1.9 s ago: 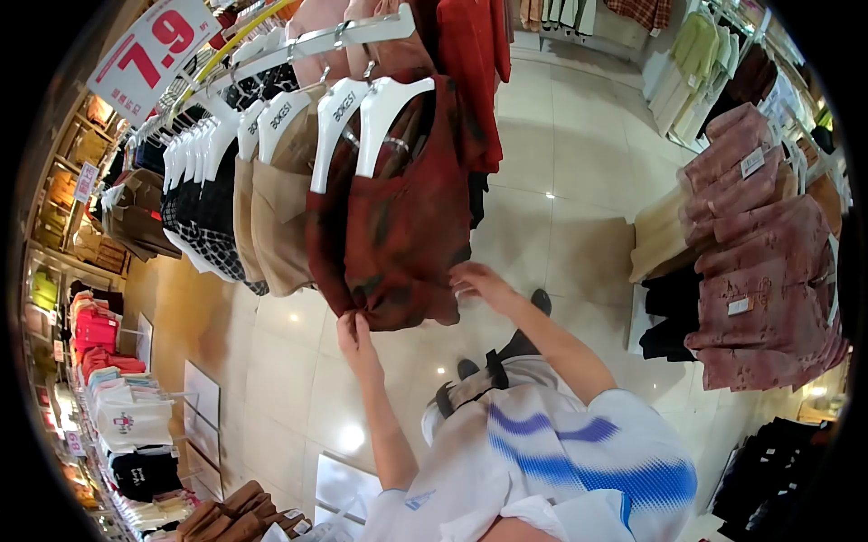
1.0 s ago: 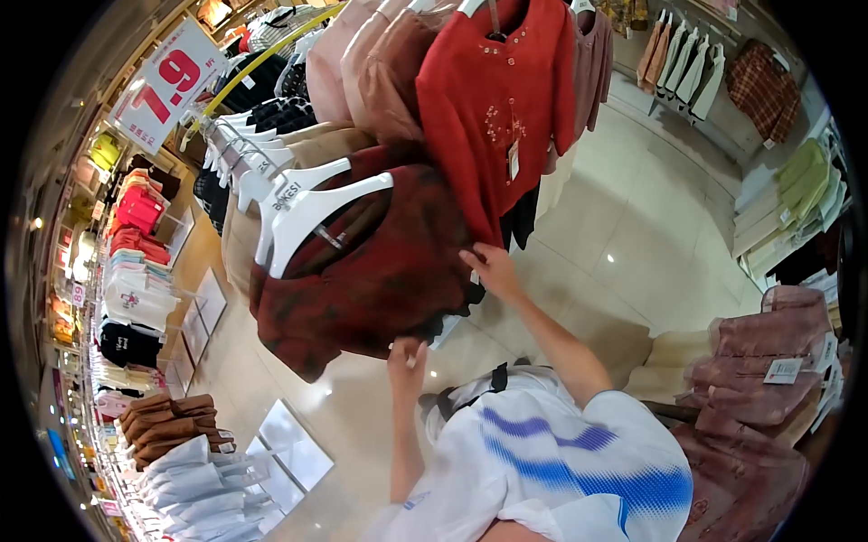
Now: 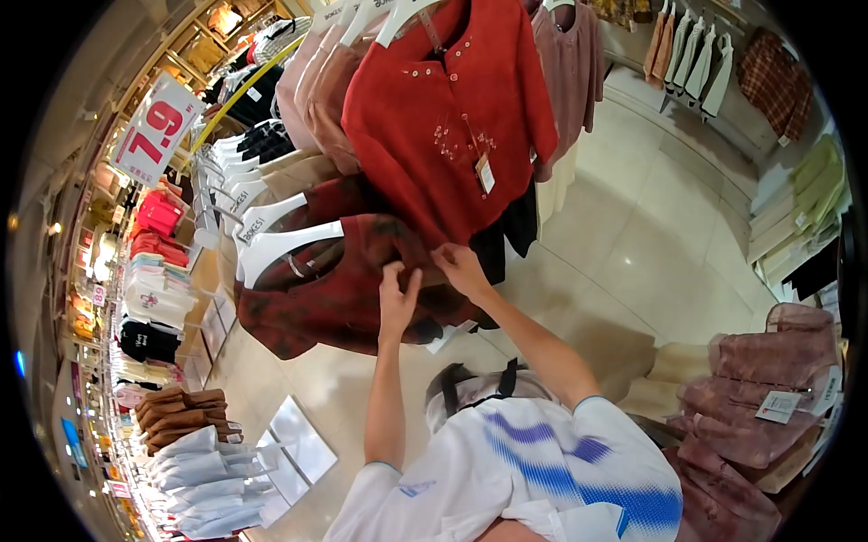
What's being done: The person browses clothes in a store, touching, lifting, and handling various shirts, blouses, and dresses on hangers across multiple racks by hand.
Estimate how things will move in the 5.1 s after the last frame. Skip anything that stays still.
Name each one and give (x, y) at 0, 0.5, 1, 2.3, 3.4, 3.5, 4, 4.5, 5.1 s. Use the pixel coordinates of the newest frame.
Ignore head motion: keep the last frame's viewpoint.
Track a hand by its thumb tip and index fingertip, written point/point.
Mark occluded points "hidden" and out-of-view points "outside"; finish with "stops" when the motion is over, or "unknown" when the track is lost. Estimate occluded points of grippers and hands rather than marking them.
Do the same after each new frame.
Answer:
dark red patterned top: (346, 291) (349, 281) (372, 245) (444, 189) hidden hidden hidden hidden hidden
mauve blouse: (570, 79) (570, 79) (570, 79) (570, 79) (583, 42) (587, 36) (591, 34) (584, 33) (583, 33)
left hand: (420, 275)/(407, 266) (417, 281)/(416, 275) (444, 288)/(420, 293) (576, 162)/(570, 165) (632, 89)/(616, 77) (633, 83)/(616, 70) (624, 68)/(621, 64) (618, 52)/(611, 49) (608, 45)/(607, 49)
right hand: (434, 254)/(439, 256) (443, 277)/(449, 263) (484, 253)/(483, 240) (584, 130)/(577, 126) (636, 70)/(625, 64) (640, 64)/(628, 57) (639, 53)/(636, 50) (617, 40)/(618, 44) (619, 40)/(616, 42)

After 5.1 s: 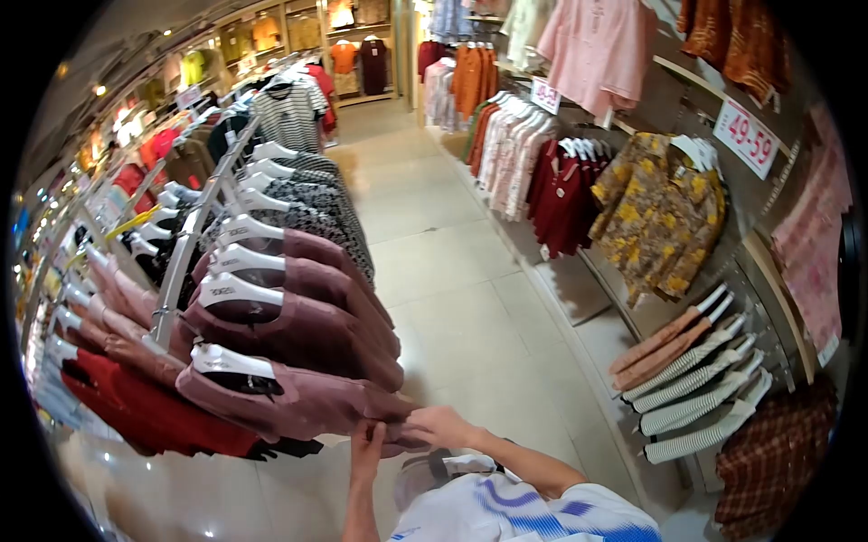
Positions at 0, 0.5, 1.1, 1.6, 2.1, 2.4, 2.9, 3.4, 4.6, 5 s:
mauve blouse: (305, 404) (301, 405) (297, 403) (300, 407) (299, 403) (308, 406) (329, 405) (332, 407) (402, 389) (380, 390)
left hand: (383, 425)/(383, 425) (392, 458)/(390, 457) (364, 450)/(374, 444) (387, 450)/(388, 447) (398, 457)/(394, 452) (433, 459)/(425, 455) (451, 449)/(436, 453) (429, 410)/(405, 417) (490, 437)/(485, 433) (471, 425)/(469, 428)
right hand: (408, 433)/(412, 426) (407, 416)/(407, 434) (416, 403)/(403, 418) (416, 411)/(416, 427) (443, 404)/(432, 409) (472, 415)/(459, 408) (492, 441)/(482, 440) (511, 412)/(502, 410) (526, 402)/(522, 397) (511, 387)/(504, 379)

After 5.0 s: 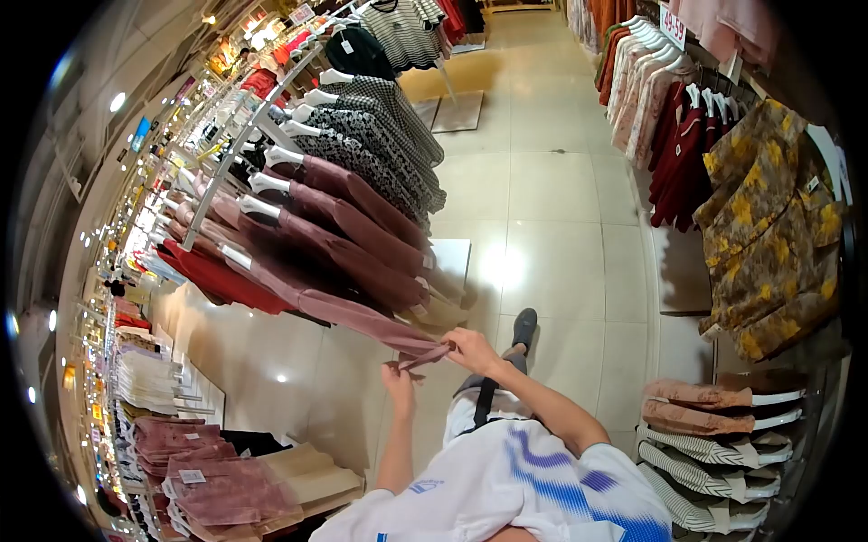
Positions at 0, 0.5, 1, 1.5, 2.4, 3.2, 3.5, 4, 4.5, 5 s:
mauve blouse: (309, 301) (321, 289) (303, 277) stops
black and white gingham blouse: (382, 125) (382, 125) (382, 125) (382, 125) (394, 125) (392, 120) (395, 118) (398, 120) (401, 129) (401, 134)
left hand: (406, 363)/(403, 364) (432, 339)/(427, 333) (453, 320)/(453, 325) (443, 288)/(444, 291) (436, 128)/(432, 129) (443, 119)/(432, 124) (446, 125)/(437, 125) (435, 129)/(432, 129) (435, 151)/(428, 148) (422, 138)/(429, 128)
right hand: (450, 350)/(447, 339) (459, 300)/(458, 295) (467, 264)/(467, 262) (439, 183)/(439, 166) (433, 115)/(428, 116) (438, 101)/(430, 103) (445, 101)/(438, 100) (440, 96)/(446, 101) (442, 103)/(439, 105) (439, 122)/(438, 128)

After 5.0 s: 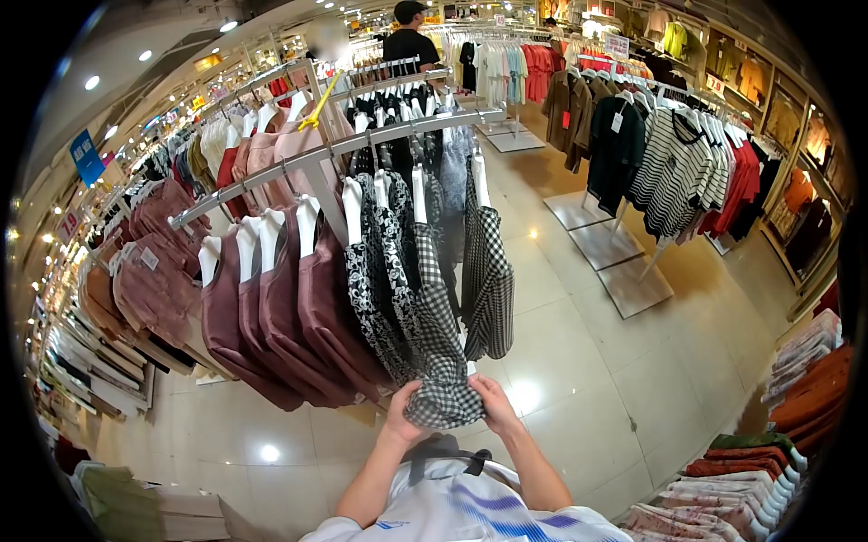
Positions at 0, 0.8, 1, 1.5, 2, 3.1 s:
black and white gingham blouse: (439, 332) (440, 306) (442, 302) (436, 302) (444, 300) (479, 306)
left hand: (416, 380)/(437, 382) (430, 369)/(428, 356) (440, 375)/(440, 366) (416, 349)/(426, 346) (443, 353)/(446, 355) (481, 436)/(480, 435)
right hand: (474, 378)/(465, 380) (474, 342)/(458, 344) (471, 337)/(457, 339) (450, 361)/(453, 351) (499, 335)/(490, 338) (550, 390)/(545, 386)

